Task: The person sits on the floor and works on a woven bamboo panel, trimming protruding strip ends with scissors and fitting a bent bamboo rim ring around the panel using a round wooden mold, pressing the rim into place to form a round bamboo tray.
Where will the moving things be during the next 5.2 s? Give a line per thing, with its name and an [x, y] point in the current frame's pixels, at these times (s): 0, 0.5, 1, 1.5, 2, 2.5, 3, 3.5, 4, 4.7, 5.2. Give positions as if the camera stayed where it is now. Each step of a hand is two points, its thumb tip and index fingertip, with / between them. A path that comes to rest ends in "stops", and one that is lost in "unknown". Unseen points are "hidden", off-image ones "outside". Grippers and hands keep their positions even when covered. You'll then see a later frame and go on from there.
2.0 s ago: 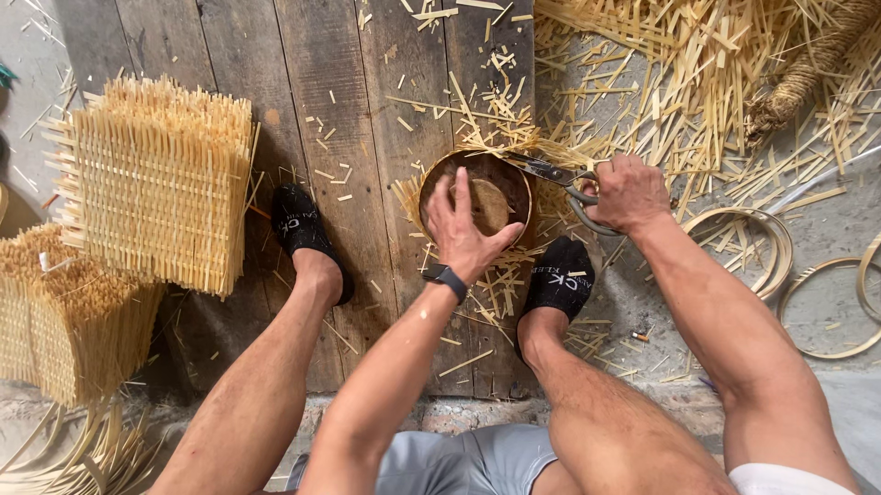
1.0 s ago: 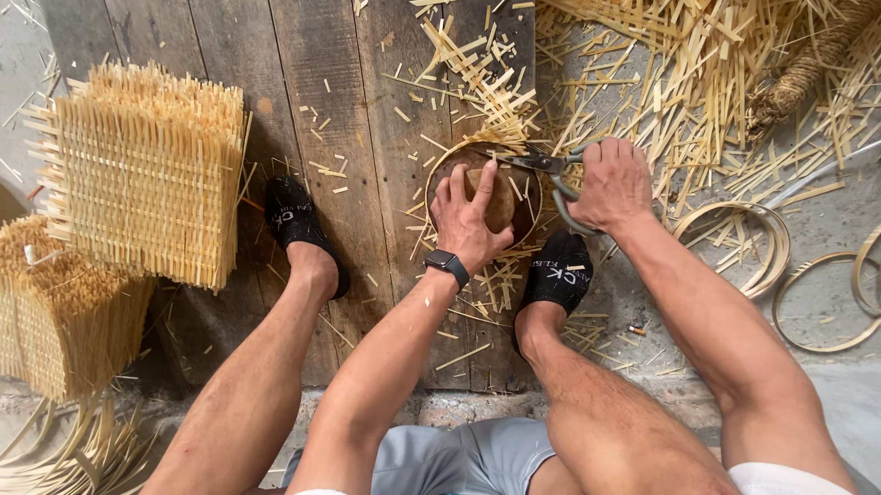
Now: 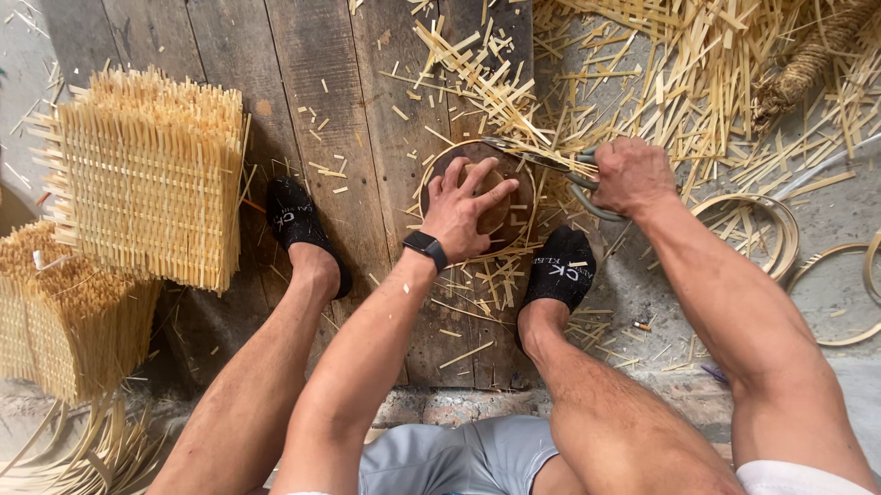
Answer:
green-handled scissors: [570, 168] [647, 133] stops
round wooden mold: [478, 198] [479, 201] [497, 208] [497, 203] [494, 183] [448, 228] [465, 187] [482, 184] [595, 171] [536, 194] [462, 175]
round woven bamboo tray: [476, 198] [479, 199] [503, 207] [498, 206] [495, 186] [432, 234] [423, 191] [440, 173] [392, 181] hidden hidden
square woven bamboo panel: [140, 195] [140, 195] [140, 195] [140, 195] [140, 195] [140, 195] [140, 195] [140, 195] [140, 195] [140, 195] [130, 177]
left hand: [482, 241]/[515, 184] [469, 144]/[457, 143] [499, 136]/[489, 133] [451, 190]/[443, 189] [475, 225]/[478, 224] [406, 226]/[408, 226] [416, 184]/[422, 167] [423, 180]/[437, 159] [374, 195]/[386, 196] [483, 160]/[491, 163] [250, 194]/[164, 157]
right hand: [589, 170]/[608, 168] [603, 181]/[646, 148] [540, 190]/[550, 185] [543, 196]/[544, 195] [530, 212]/[528, 219] [477, 137]/[465, 90] [519, 173]/[545, 136] [477, 214]/[507, 178] [621, 189]/[600, 166] [587, 179]/[543, 172] [521, 196]/[518, 199]

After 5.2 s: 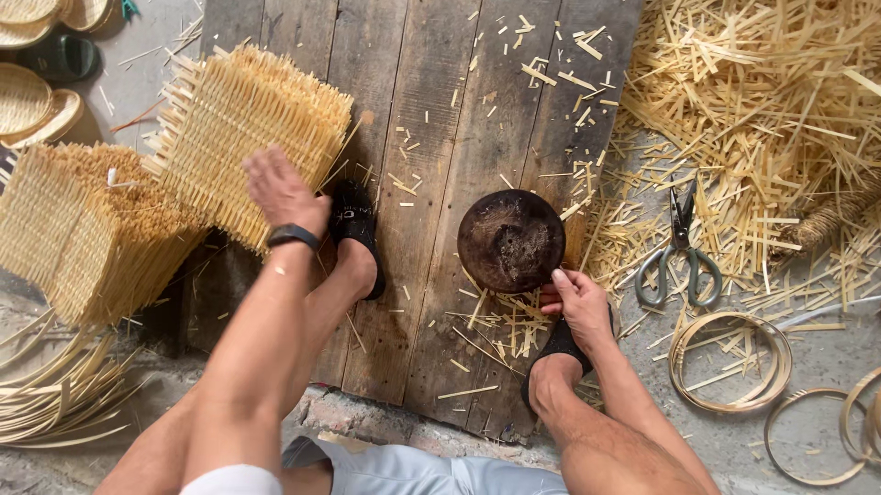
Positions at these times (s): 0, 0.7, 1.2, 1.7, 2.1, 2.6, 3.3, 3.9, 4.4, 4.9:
square woven bamboo panel: [245, 151] [302, 100] [524, 246] [516, 255] stops
bamboo rim ring: hidden hidden hidden hidden [726, 375] [849, 408] [562, 408] [538, 243] [532, 260] [513, 246]
left hand: [322, 197]/[270, 143] [325, 166]/[325, 143] [475, 250]/[450, 217] [452, 245]/[441, 226] [398, 225]/[378, 211] [421, 201]/[408, 180] [533, 255]/[526, 327] [454, 183]/[463, 208] [473, 178]/[467, 208] [463, 231]/[457, 226]
right hand: [557, 272]/[550, 275] [583, 269]/[566, 268] [555, 263]/[560, 253] [569, 272]/[589, 262] [669, 376]/[689, 377] [792, 404]/[791, 398] [522, 336]/[546, 325] [666, 224]/[620, 233] [612, 224]/[586, 230] [566, 245]/[574, 231]

